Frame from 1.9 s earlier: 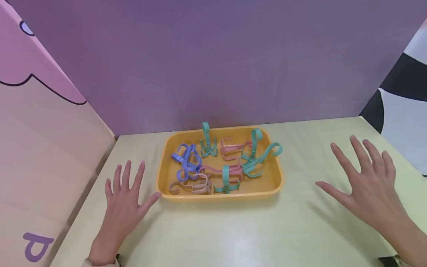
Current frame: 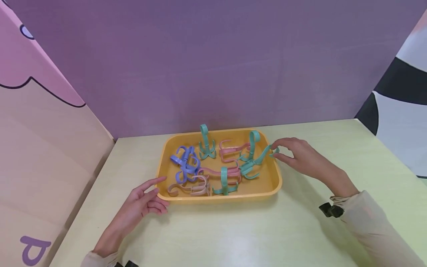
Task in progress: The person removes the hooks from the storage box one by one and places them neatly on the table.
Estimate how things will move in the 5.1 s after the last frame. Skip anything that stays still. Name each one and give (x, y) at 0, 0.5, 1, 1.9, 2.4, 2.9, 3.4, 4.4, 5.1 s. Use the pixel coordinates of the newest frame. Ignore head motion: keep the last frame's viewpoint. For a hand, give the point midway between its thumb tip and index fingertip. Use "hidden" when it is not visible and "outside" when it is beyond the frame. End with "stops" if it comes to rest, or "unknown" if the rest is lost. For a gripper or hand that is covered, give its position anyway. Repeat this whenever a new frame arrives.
teal plastic hook: (258, 161) (260, 160) (258, 160) (260, 156) (262, 157) (265, 153) (263, 145) (284, 128) (286, 134)
right hand: (279, 153) (280, 155) (277, 154) (276, 150) (276, 148) (279, 145) (279, 133) (295, 116) (294, 120)

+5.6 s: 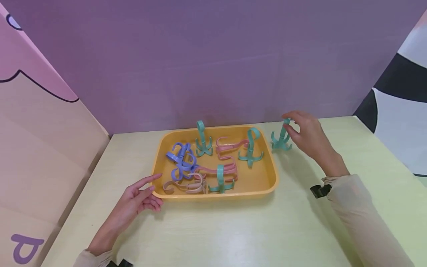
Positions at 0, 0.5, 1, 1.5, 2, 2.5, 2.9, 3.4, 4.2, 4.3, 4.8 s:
right hand: (288, 123) (289, 123) (289, 121) (285, 118) (267, 126) (253, 136) (256, 139) (260, 139) (258, 139) stops

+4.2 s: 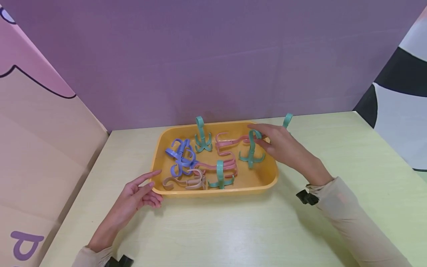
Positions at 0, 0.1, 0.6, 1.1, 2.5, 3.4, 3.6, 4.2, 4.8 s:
teal plastic hook: (252, 149) (253, 150) (253, 150) (255, 147) (281, 127) (307, 118) (313, 116) (311, 121) (309, 126)
right hand: (258, 135) (258, 136) (257, 136) (259, 134) (287, 114) (316, 100) (321, 98) (316, 104) (314, 110)

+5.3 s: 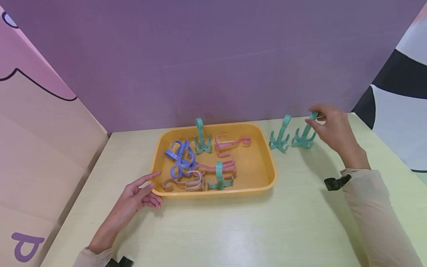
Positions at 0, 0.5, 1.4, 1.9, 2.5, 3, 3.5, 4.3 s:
right hand: (312, 117) (312, 117) (310, 109) (299, 112) (259, 134) (228, 160) (223, 170) (226, 166)

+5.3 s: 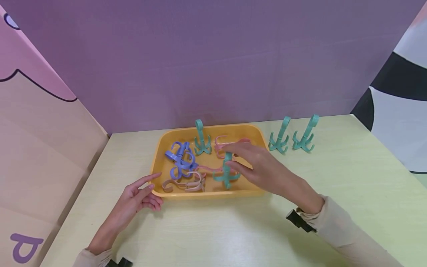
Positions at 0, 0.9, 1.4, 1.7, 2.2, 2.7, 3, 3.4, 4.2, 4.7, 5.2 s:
teal plastic hook: (227, 171) (224, 169) (229, 165) (242, 161) (278, 137) (315, 123) (333, 118) (348, 120) (341, 131) (338, 136) (337, 139)
right hand: (231, 158) (231, 157) (236, 152) (249, 149) (290, 122) (328, 103) (346, 96) (360, 98) (348, 113) (346, 118) (346, 119)

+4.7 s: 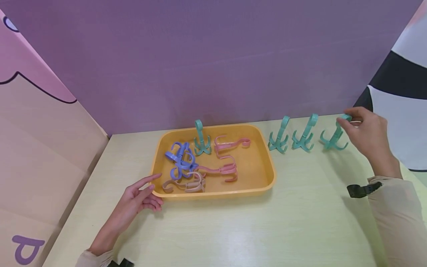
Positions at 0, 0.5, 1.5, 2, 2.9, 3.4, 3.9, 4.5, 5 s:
pink plastic hook: (217, 171) (217, 171) (217, 171) (217, 171) (217, 171) (217, 171) (221, 165) (225, 159) (232, 158)
right hand: (344, 117) (345, 118) (344, 107) (305, 117) (227, 147) (206, 165) (209, 168) (223, 149) (235, 142)

